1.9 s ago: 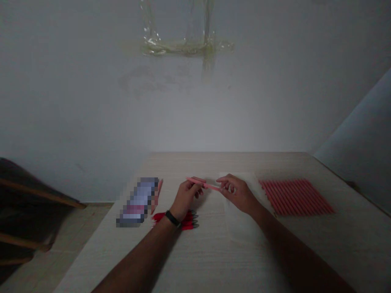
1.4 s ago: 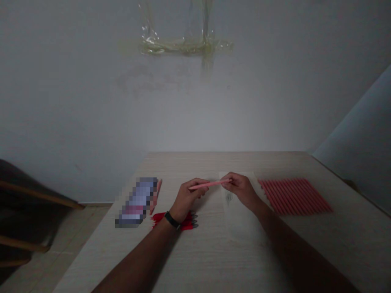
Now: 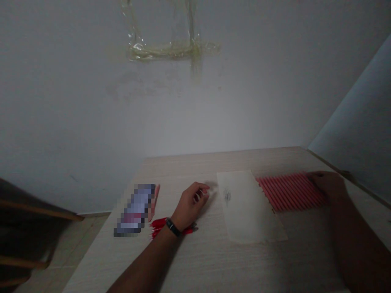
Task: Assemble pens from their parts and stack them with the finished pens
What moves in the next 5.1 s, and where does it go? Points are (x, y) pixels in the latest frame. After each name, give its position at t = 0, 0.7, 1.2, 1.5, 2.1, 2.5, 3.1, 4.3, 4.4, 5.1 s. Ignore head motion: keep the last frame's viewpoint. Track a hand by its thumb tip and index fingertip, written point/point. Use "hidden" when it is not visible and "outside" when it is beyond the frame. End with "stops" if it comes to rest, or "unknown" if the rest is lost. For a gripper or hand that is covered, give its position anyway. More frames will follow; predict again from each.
pink pen body: (155, 202) (155, 202) (155, 202) (155, 202) (155, 202) (174, 178) (182, 178) (206, 187) (206, 190) (199, 188)
left hand: (208, 195)/(210, 190) (209, 195)/(210, 191) (208, 195)/(210, 192) (206, 195)/(207, 192) (185, 189)/(183, 185) (182, 187)/(179, 178) (181, 186)/(185, 181) (203, 191)/(206, 192) (205, 192)/(207, 193) (205, 188)/(203, 188)

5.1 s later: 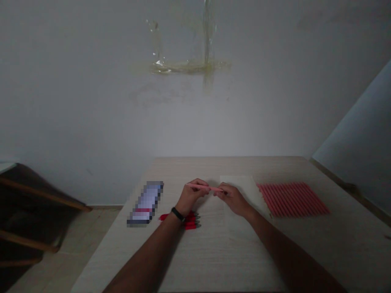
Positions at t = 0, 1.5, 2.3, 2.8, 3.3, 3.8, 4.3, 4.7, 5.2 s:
pink pen body: (206, 188) (213, 192) (214, 194) (215, 196) (217, 197) (226, 195) (227, 193) (225, 193) (222, 198)
pink pen barrel: hidden hidden hidden hidden hidden (201, 192) (209, 199) (214, 204) (212, 205)
left hand: (210, 189)/(208, 189) (209, 193)/(210, 195) (210, 194)/(212, 196) (210, 194)/(212, 196) (212, 197)/(212, 198) (208, 194)/(207, 194) (211, 201)/(214, 201) (216, 206)/(219, 205) (210, 196)/(213, 196)
right hand: (216, 192)/(215, 196) (219, 193)/(219, 195) (217, 195)/(216, 197) (219, 198)/(218, 196) (218, 200)/(213, 197) (226, 197)/(220, 197) (228, 196)/(222, 194) (225, 196)/(221, 194) (221, 199)/(216, 199)

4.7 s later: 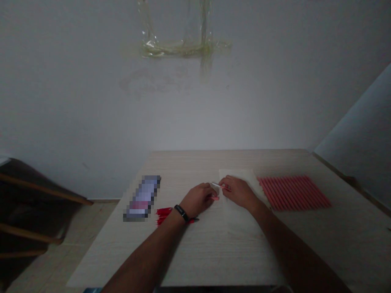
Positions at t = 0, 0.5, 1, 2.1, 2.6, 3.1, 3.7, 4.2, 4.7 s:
pink pen body: (224, 186) (221, 192) (220, 192) (224, 187) (216, 191) (215, 190) (221, 186) (216, 185) (212, 185)
white pen refill: (216, 185) (212, 190) (212, 191) stops
left hand: (214, 200)/(218, 199) (208, 189)/(212, 190) (207, 192)/(209, 193) (202, 193)/(205, 193) (209, 190)/(210, 192) (209, 192)/(210, 193) (206, 189)/(207, 190) (207, 186)/(209, 187) (207, 185)/(207, 186)
right hand: (224, 189)/(220, 188) (220, 193)/(214, 192) (219, 193)/(217, 193) (226, 189)/(223, 189) (218, 193)/(215, 193) (217, 193)/(214, 193) (221, 189)/(218, 188) (216, 188)/(213, 186) (216, 187)/(217, 186)

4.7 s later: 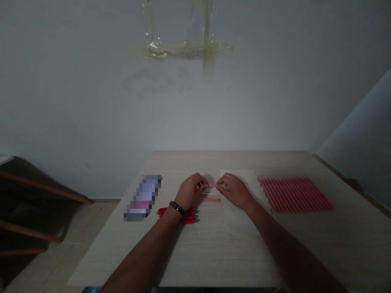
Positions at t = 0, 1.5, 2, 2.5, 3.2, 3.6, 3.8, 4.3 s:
left hand: (208, 186)/(208, 187) (212, 201)/(210, 200) (214, 202)/(213, 202) (211, 202)/(209, 201) (214, 201)/(208, 201) (214, 202)/(209, 202) (215, 204)/(210, 204) (212, 196)/(212, 195)
right hand: (217, 187)/(218, 187) (218, 198)/(218, 199) (216, 202)/(216, 202) (220, 200)/(219, 201) (222, 190)/(221, 191) (223, 190)/(222, 190) (223, 196)/(223, 195) (222, 196)/(222, 196)

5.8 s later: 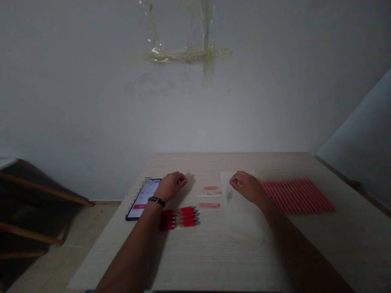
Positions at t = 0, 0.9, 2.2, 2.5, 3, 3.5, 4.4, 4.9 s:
pink pen barrel: (209, 205) (209, 205) (209, 205) (209, 205) (211, 205) (211, 206) (207, 187) (216, 204)
left hand: (187, 180)/(186, 183) (199, 191)/(199, 192) (211, 191)/(212, 192) (213, 194)/(212, 193) (214, 206)/(209, 200) (214, 207)/(210, 208) (209, 185)/(207, 187) (214, 203)/(213, 205)
right hand: (232, 182)/(233, 185) (221, 192)/(222, 194) (217, 191)/(217, 193) (214, 194)/(214, 196) (220, 189)/(219, 190) (221, 189)/(220, 190) (220, 191)/(219, 192) (220, 194)/(219, 196)

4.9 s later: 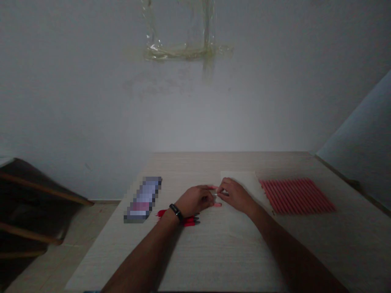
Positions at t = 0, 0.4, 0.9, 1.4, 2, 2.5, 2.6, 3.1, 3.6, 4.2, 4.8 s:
pink pen body: (213, 186) (209, 188) (214, 195) (211, 188) (210, 188) (210, 188) (210, 187) (213, 186) (216, 187) (219, 185) (215, 193)
white pen refill: (214, 194) (207, 191) (203, 187) (206, 190) (206, 191) (206, 192) (206, 191) (204, 189) (203, 189) (205, 190) (207, 193)
left hand: (214, 203)/(213, 205) (203, 191)/(204, 193) (197, 188)/(198, 189) (199, 192)/(201, 192) (199, 193)/(201, 192) (202, 194)/(203, 195) (201, 194)/(203, 194) (200, 191)/(202, 190) (200, 191)/(201, 190) (200, 192)/(201, 191) (207, 195)/(208, 192)
right hand: (220, 194)/(219, 196) (214, 191)/(213, 190) (213, 194)/(214, 196) (218, 188)/(218, 190) (218, 188)/(218, 190) (215, 191)/(215, 193) (215, 191)/(215, 192) (216, 193)/(213, 189) (219, 188)/(219, 188) (222, 186)/(222, 186) (216, 193)/(217, 193)

